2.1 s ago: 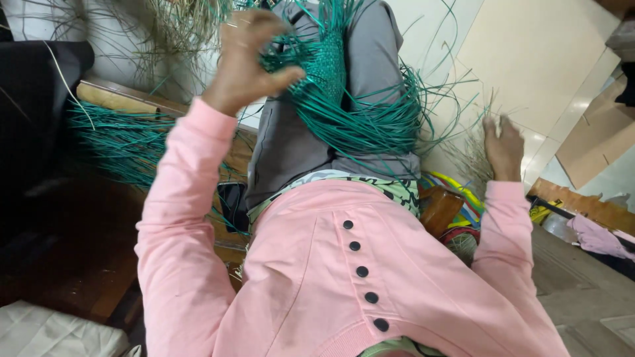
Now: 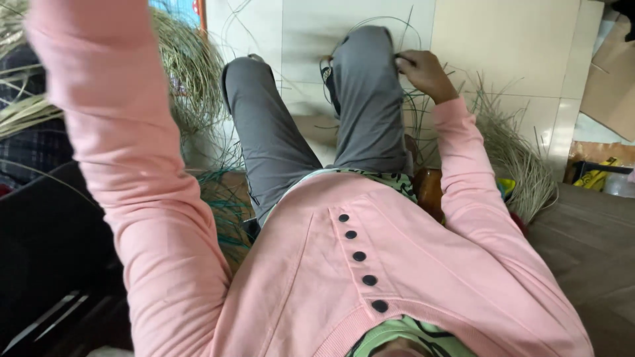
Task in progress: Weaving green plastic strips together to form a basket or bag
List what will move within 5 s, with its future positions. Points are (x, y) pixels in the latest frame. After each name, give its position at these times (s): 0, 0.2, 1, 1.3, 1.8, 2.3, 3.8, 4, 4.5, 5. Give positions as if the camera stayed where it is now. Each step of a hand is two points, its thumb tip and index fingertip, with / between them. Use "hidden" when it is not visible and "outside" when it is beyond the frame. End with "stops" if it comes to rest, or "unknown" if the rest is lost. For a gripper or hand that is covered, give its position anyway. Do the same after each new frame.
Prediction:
partly woven green plastic basket: hidden hidden (305, 107) (307, 110) (303, 109) (301, 104) (290, 108) (288, 107) (291, 107) (300, 108)
right hand: (395, 65)/(392, 61) (410, 73)/(410, 66) (309, 147)/(329, 155) (310, 156)/(334, 155) (384, 171)/(385, 157) (486, 99)/(502, 77) (305, 129)/(297, 125) (304, 128)/(295, 121) (296, 123)/(304, 123) (248, 188)/(251, 180)

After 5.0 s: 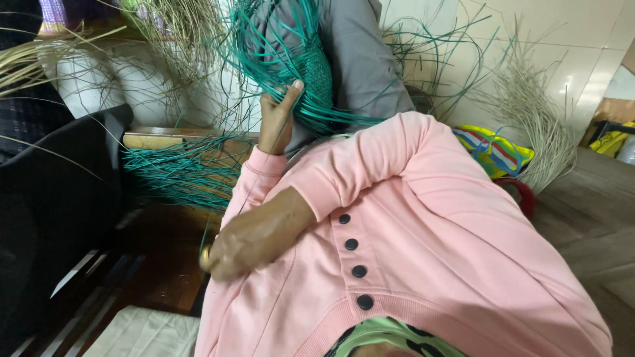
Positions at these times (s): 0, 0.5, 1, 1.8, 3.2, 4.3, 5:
partly woven green plastic basket: (306, 71) (305, 71) (315, 59) (312, 68) (314, 77) (302, 71) (304, 71)
left hand: (301, 81)/(295, 94) (310, 89)/(304, 88) (323, 99)/(322, 99) (294, 136)/(304, 132) (309, 115)/(311, 118) (309, 115)/(301, 108) (311, 120)/(307, 123)
right hand: (249, 170)/(251, 161) (317, 125)/(346, 121) (329, 124)/(357, 122) (318, 104)/(322, 114) unknown

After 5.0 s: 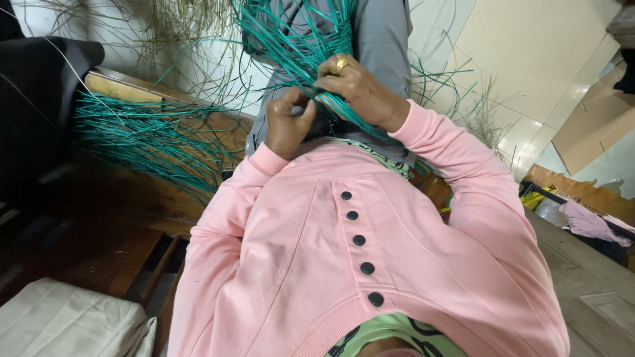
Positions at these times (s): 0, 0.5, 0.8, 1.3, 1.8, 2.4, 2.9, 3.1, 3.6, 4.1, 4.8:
left hand: (311, 104)/(306, 106) (310, 100)/(311, 105) (314, 104)/(313, 98) (314, 98)/(317, 89) (315, 93)/(319, 89) (316, 87)/(323, 80) (315, 90)/(320, 80) (317, 82)/(322, 82) (316, 84)/(319, 69) (316, 83)/(327, 71) (314, 90)/(319, 83)
right hand: (323, 95)/(317, 89) (330, 109)/(325, 104) (314, 94)/(310, 86) (327, 98)/(314, 90) (337, 100)/(325, 93) (343, 96)/(331, 91) (331, 77)/(327, 71) (338, 91)/(326, 85) (329, 68)/(336, 60) (329, 71)/(330, 62) (325, 68)/(327, 61)

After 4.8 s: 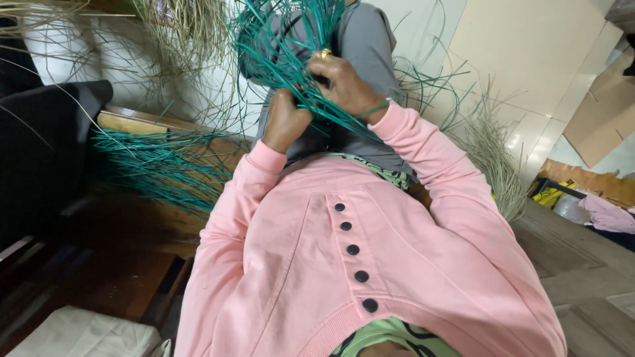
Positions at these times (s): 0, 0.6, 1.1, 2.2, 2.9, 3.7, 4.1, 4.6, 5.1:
partly woven green plastic basket: (306, 65) (315, 73) (299, 62) (308, 64) (315, 67) (313, 94) (312, 91) (322, 92) (324, 92)
left hand: (305, 107)/(309, 101) (310, 98)/(308, 100) (308, 101)/(302, 88) (272, 46)/(268, 48) (174, 14)/(146, 25) (308, 120)/(307, 117) (309, 119)/(310, 115) (316, 102)/(309, 112) (329, 105)/(322, 105)
right hand: (312, 87)/(312, 80) (327, 136)/(321, 129) (306, 117)/(312, 104) (437, 128)/(448, 133) (448, 115)/(467, 122) (321, 106)/(319, 100) (327, 105)/(324, 99) (264, 179)/(269, 172) (244, 208)/(244, 204)

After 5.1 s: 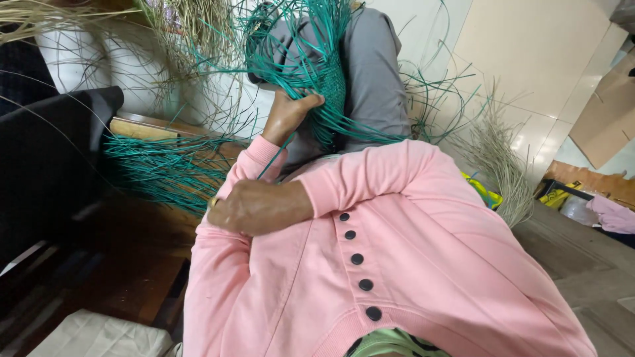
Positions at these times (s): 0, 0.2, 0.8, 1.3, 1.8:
left hand: (326, 97)/(319, 97) (312, 94)/(304, 103) (283, 113)/(277, 112) (295, 118)/(298, 131) (291, 118)/(292, 130)
right hand: (241, 202)/(241, 198) (237, 215)/(243, 209) (328, 95)/(344, 120) (316, 124)/(319, 133) (317, 121)/(317, 124)

